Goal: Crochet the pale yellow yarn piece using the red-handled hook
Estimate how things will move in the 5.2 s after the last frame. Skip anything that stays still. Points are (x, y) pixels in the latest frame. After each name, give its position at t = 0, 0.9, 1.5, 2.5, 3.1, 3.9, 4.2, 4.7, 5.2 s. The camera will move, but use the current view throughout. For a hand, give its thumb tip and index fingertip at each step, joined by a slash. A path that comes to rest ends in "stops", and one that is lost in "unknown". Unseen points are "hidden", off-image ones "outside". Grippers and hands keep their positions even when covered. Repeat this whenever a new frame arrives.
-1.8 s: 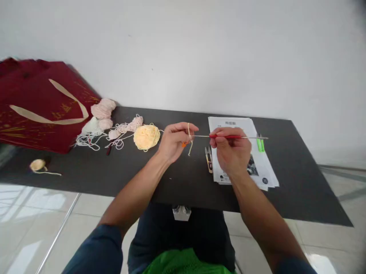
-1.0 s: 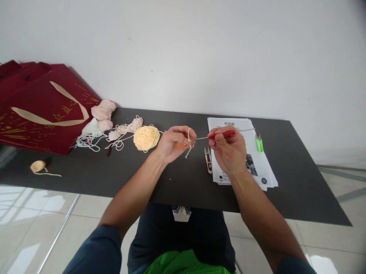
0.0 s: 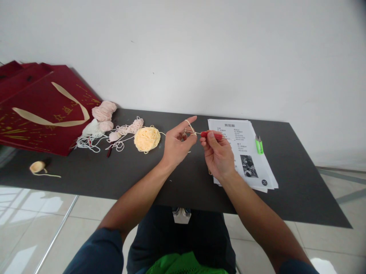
red-handled crochet hook: (212, 135) (223, 136) (225, 140) (210, 154) (207, 151) (221, 144) (229, 136) (229, 137) (218, 134)
left hand: (197, 135)/(196, 117) (195, 134)/(196, 122) (195, 135)/(194, 122) (192, 130)/(185, 120) (191, 129)/(190, 116) (192, 137)/(192, 119) (196, 138)/(200, 124) (197, 142)/(200, 129) (197, 133)/(194, 130)
right hand: (209, 131)/(208, 133) (217, 133)/(218, 135) (216, 138)/(220, 138) (199, 151)/(199, 145) (198, 150)/(199, 144) (209, 141)/(210, 140) (217, 133)/(221, 134) (218, 137)/(223, 137) (214, 129)/(214, 131)

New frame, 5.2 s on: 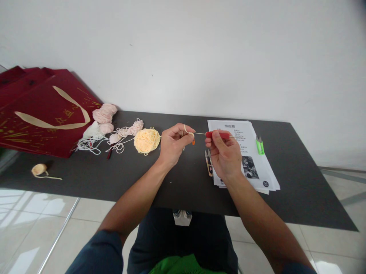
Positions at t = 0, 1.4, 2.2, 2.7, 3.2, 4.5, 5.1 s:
red-handled crochet hook: (217, 135) (211, 141) (213, 141) (224, 138) (225, 141) (211, 137) (212, 136)
left hand: (196, 135)/(193, 132) (194, 132)/(189, 117) (196, 134)/(193, 119) (197, 136)/(194, 119) (194, 142)/(197, 126) (199, 137)/(198, 121) (198, 138)/(197, 124)
right hand: (213, 131)/(213, 133) (206, 141)/(206, 135) (207, 141)/(207, 136) (218, 136)/(219, 135) (216, 140)/(219, 139) (209, 135)/(207, 134) (211, 134)/(209, 135)

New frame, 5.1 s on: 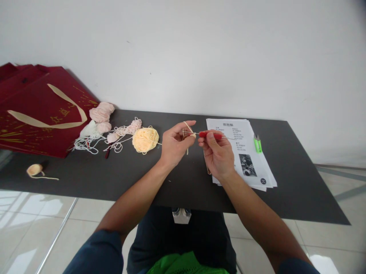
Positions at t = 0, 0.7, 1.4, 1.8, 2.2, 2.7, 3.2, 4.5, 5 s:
red-handled crochet hook: (210, 135) (224, 137) (213, 146) (210, 148) (206, 149) (216, 139) (217, 144) (225, 136) (216, 133)
pale yellow crochet piece with orange marker: (193, 135) (191, 134) (188, 132) (187, 131) (189, 129) (191, 132) (191, 136) (191, 140) (191, 134)
left hand: (197, 136)/(195, 122) (193, 135)/(193, 122) (189, 132)/(186, 123) (188, 131)/(185, 124) (192, 129)/(186, 119) (194, 132)/(191, 117) (192, 135)/(190, 122) (194, 141)/(195, 133) (194, 134)/(193, 131)
right hand: (209, 132)/(207, 133) (217, 135)/(218, 136) (207, 143)/(205, 141) (202, 146)/(200, 142) (197, 148)/(196, 140) (209, 138)/(210, 135) (207, 141)/(208, 140) (218, 135)/(221, 136) (212, 129)/(212, 132)

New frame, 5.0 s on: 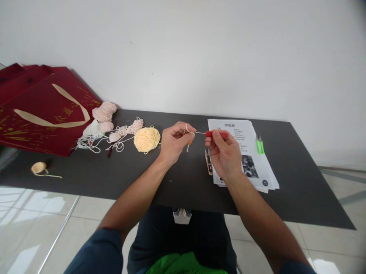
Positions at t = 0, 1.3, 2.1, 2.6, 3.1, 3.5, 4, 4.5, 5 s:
red-handled crochet hook: (217, 134) (212, 143) (227, 138) (226, 139) (224, 138) (214, 135) (213, 135) (223, 136) (224, 139)
pale yellow crochet piece with orange marker: (192, 135) (192, 133) (192, 136) (191, 141) (190, 145) (194, 136) stops
left hand: (196, 135)/(194, 131) (195, 131)/(192, 119) (196, 137)/(196, 123) (193, 142)/(199, 132) (188, 145)/(197, 140) (201, 139)/(200, 133) (198, 136)/(197, 122) (195, 135)/(194, 123) (195, 134)/(193, 124)
right hand: (214, 130)/(214, 132) (204, 143)/(205, 137) (218, 137)/(221, 136) (220, 137)/(221, 137) (219, 138)/(221, 137) (214, 132)/(211, 134) (212, 132)/(209, 133) (218, 133)/(218, 134) (217, 135)/(218, 136)

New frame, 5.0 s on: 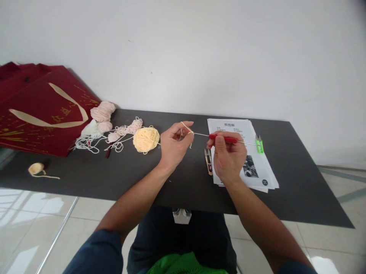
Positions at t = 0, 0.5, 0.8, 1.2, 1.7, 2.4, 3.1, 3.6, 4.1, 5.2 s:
red-handled crochet hook: (224, 139) (212, 150) (207, 152) (209, 147) (223, 141) (229, 136) (221, 134) (218, 134) stops
pale yellow crochet piece with orange marker: (192, 134) (189, 132) (189, 131) (189, 130) (195, 137) (195, 141) (195, 137) (193, 135) stops
left hand: (194, 134)/(193, 124) (191, 132)/(188, 124) (192, 130)/(187, 121) (191, 130)/(190, 117) (198, 136)/(196, 123) (198, 141)/(201, 130) (200, 138)/(197, 135) (198, 136)/(198, 129) (198, 136)/(198, 127) (196, 133)/(193, 118)
right hand: (217, 134)/(218, 136) (202, 149)/(203, 143) (197, 150)/(196, 145) (199, 147)/(200, 143) (214, 139)/(215, 139) (221, 133)/(223, 135) (219, 130)/(219, 132) (215, 130)/(213, 132) (213, 130)/(212, 133) (212, 134)/(212, 134)

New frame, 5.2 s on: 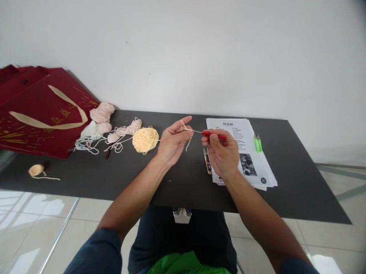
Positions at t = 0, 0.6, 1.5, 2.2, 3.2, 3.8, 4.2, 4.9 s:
red-handled crochet hook: (214, 135) (221, 137) (221, 136) (209, 135) (214, 134) (222, 135) (222, 138) (210, 150)
pale yellow crochet piece with orange marker: (191, 132) (189, 136) (188, 141) (192, 136) (193, 135) (191, 135) (191, 135) (187, 130)
left hand: (194, 133)/(191, 118) (191, 135)/(191, 121) (191, 141)/(195, 132) (198, 136)/(196, 120) (195, 136)/(195, 125) (194, 135)/(194, 124) (193, 135)/(192, 124) (187, 129)/(183, 121)
right hand: (210, 134)/(210, 133) (213, 136)/(216, 136) (216, 135)/(218, 135) (208, 132)/(206, 133) (212, 131)/(212, 133) (218, 132)/(219, 135) (217, 135)/(218, 136) (201, 149)/(201, 145)

